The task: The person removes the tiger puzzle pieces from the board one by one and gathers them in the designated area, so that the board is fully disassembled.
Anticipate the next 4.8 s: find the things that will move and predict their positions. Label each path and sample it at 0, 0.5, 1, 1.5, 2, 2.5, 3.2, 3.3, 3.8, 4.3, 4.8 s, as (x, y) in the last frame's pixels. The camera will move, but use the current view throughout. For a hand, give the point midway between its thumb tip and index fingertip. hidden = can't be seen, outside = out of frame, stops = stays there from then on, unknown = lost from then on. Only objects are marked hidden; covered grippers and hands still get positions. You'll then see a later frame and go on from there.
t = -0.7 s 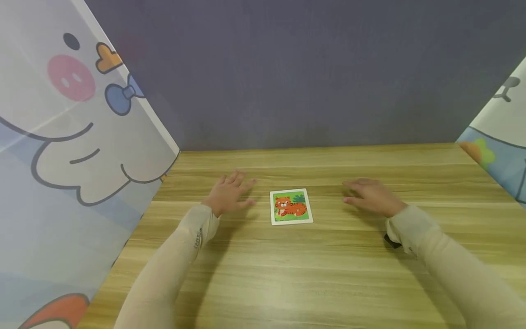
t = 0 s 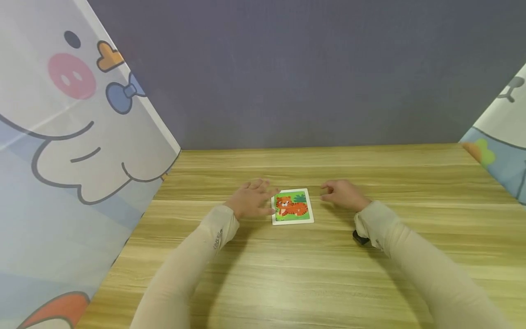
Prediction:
left hand: (278, 203) (287, 210) (285, 213) (284, 216) unknown
right hand: (322, 195) (312, 197) (305, 198) (304, 198) (303, 199) (307, 200) (304, 199) stops

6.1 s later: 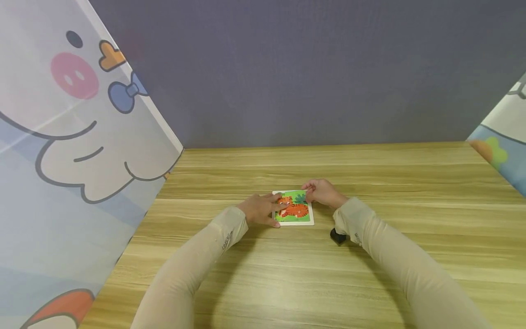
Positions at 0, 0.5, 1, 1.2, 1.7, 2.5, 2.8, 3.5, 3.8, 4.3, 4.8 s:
green puzzle piece with teal leaves: (300, 196) (301, 196) (303, 195) (307, 194) (317, 193) (339, 192) (346, 192) (358, 194) stops
right hand: (305, 197) (305, 196) (308, 194) (312, 193) (323, 191) (345, 189) (353, 190) (365, 190) stops

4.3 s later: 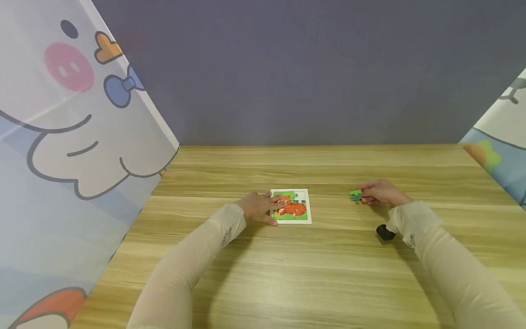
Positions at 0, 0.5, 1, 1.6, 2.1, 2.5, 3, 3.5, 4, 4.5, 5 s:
right hand: (364, 192) (364, 193) (365, 194) (365, 195) (348, 191) (333, 193) (316, 201) (307, 205) stops

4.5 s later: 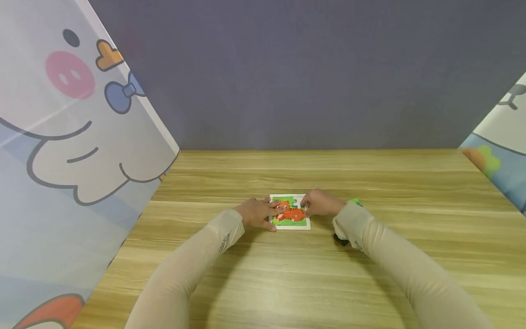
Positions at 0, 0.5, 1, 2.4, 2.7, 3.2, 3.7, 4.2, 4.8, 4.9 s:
orange puzzle piece with teal tips: (298, 211) (299, 210) (300, 210) (305, 209) (310, 206) (323, 204) (335, 204) (348, 205) (357, 211) (359, 211)
right hand: (303, 214) (303, 213) (304, 211) (308, 203) (312, 202) (326, 199) (340, 199) (353, 200) (364, 206) (366, 206)

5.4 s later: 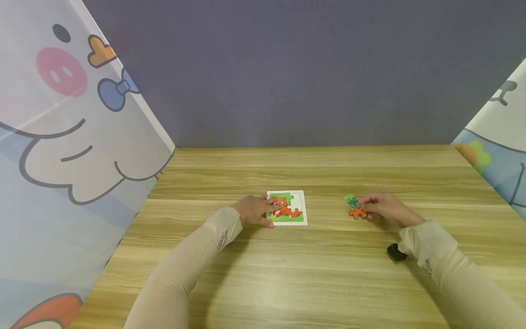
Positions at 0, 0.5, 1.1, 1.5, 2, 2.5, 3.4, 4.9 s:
right hand: (364, 208) (364, 213) (365, 215) (365, 214) (354, 210) (336, 208) (309, 212) (301, 219)

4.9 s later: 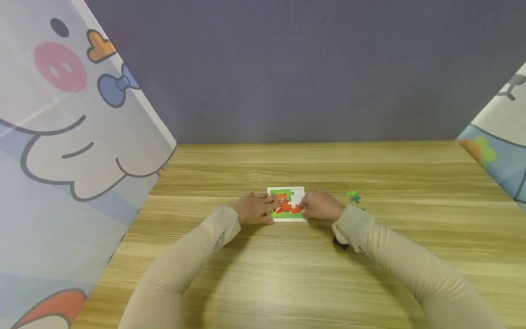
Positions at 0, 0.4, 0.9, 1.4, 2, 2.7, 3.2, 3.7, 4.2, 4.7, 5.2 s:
orange puzzle piece with green edge: (297, 212) (297, 212) (297, 212) (297, 212) (305, 212) (329, 214) (345, 219) (361, 226) (368, 229) stops
right hand: (303, 216) (303, 217) (303, 214) (302, 215) (310, 212) (337, 216) (354, 221) (370, 228) (377, 232) stops

